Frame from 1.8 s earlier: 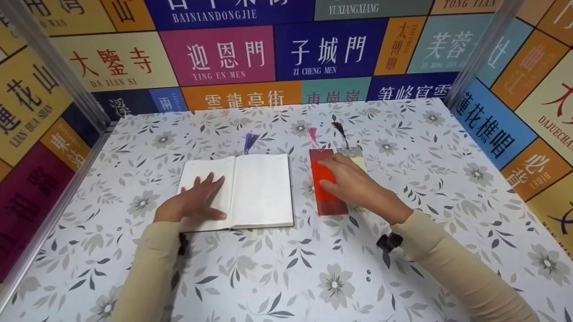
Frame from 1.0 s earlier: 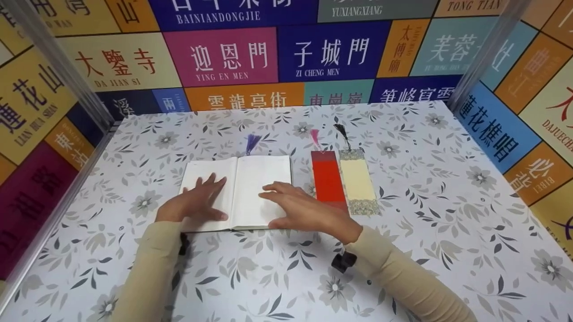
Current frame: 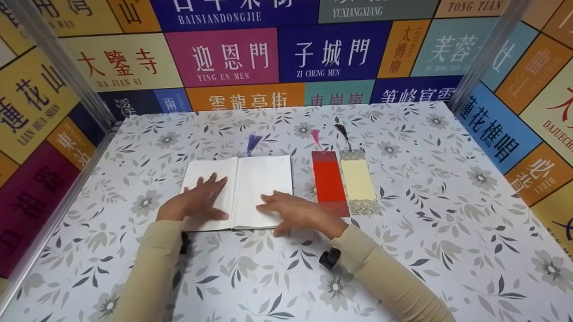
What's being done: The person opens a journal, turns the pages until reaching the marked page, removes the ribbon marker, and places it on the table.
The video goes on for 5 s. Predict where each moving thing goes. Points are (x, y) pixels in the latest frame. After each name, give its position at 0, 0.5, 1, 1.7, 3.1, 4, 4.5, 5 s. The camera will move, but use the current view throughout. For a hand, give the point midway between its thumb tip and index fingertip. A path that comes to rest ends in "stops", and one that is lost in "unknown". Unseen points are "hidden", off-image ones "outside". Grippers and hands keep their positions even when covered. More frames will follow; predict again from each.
right hand: (272, 217) (273, 214) (283, 193) (292, 166) (282, 163) (243, 186) (239, 203) (237, 207)

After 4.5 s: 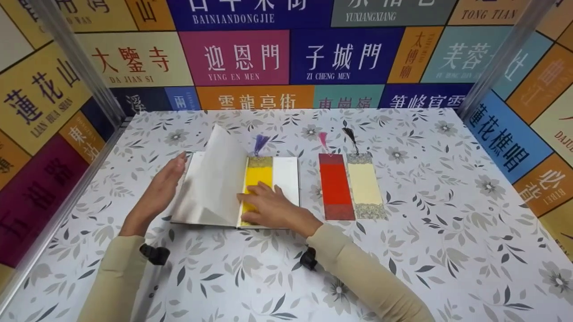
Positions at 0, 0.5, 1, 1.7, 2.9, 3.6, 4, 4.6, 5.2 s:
yellow bookmark with purple tassel: (258, 190) (258, 190) (258, 190) (258, 190) (259, 192) (256, 192) (259, 193) (267, 194) (288, 178)
left hand: (192, 154) (230, 180) (240, 190) stops
right hand: (245, 202) (244, 206) (245, 204) (247, 201) (272, 179) (269, 183) (273, 185) (280, 182) (302, 164)

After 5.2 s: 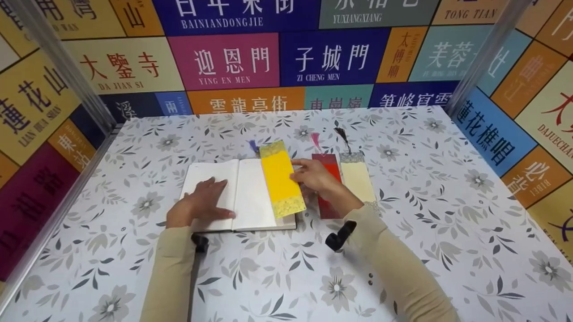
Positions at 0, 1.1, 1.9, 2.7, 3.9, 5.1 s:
yellow bookmark with purple tassel: (282, 179) (363, 130) (384, 171) (388, 182) stops
right hand: (295, 165) (380, 123) (399, 162) (401, 176) (357, 171) (283, 196)

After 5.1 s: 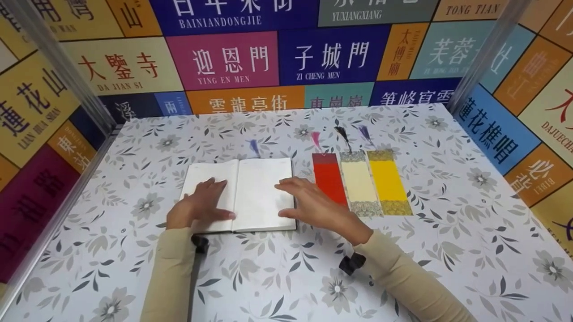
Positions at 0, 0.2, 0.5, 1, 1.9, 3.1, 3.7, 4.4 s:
left hand: (236, 193) (237, 193) (236, 193) (236, 193) (236, 193) (237, 193) (230, 194) (213, 187)
right hand: (283, 196) (277, 204) (273, 211) (277, 218) (289, 201) (294, 179) (285, 172) (257, 181)

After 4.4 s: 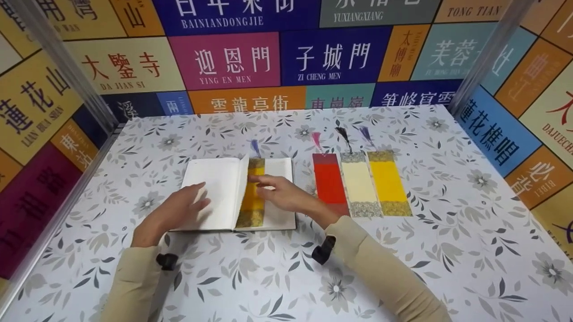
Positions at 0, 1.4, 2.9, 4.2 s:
yellow bookmark with blue tassel: (253, 192) (253, 192) (250, 193) (302, 147)
left hand: (214, 186) (215, 183) (221, 201) (221, 202)

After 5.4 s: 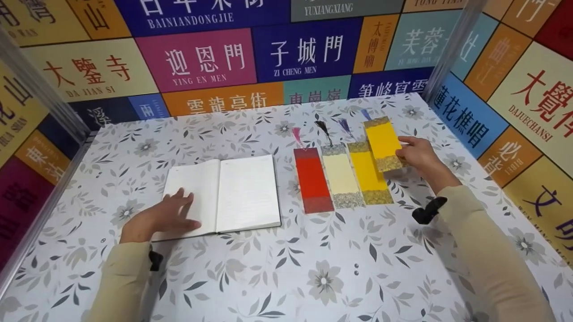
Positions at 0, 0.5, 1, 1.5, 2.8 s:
yellow bookmark with blue tassel: (384, 145) (397, 162) (398, 169) stops
left hand: (203, 205) (203, 205) (203, 200) (184, 185) (194, 152)
right hand: (402, 140) (414, 158) (411, 172) (375, 163) (280, 201)

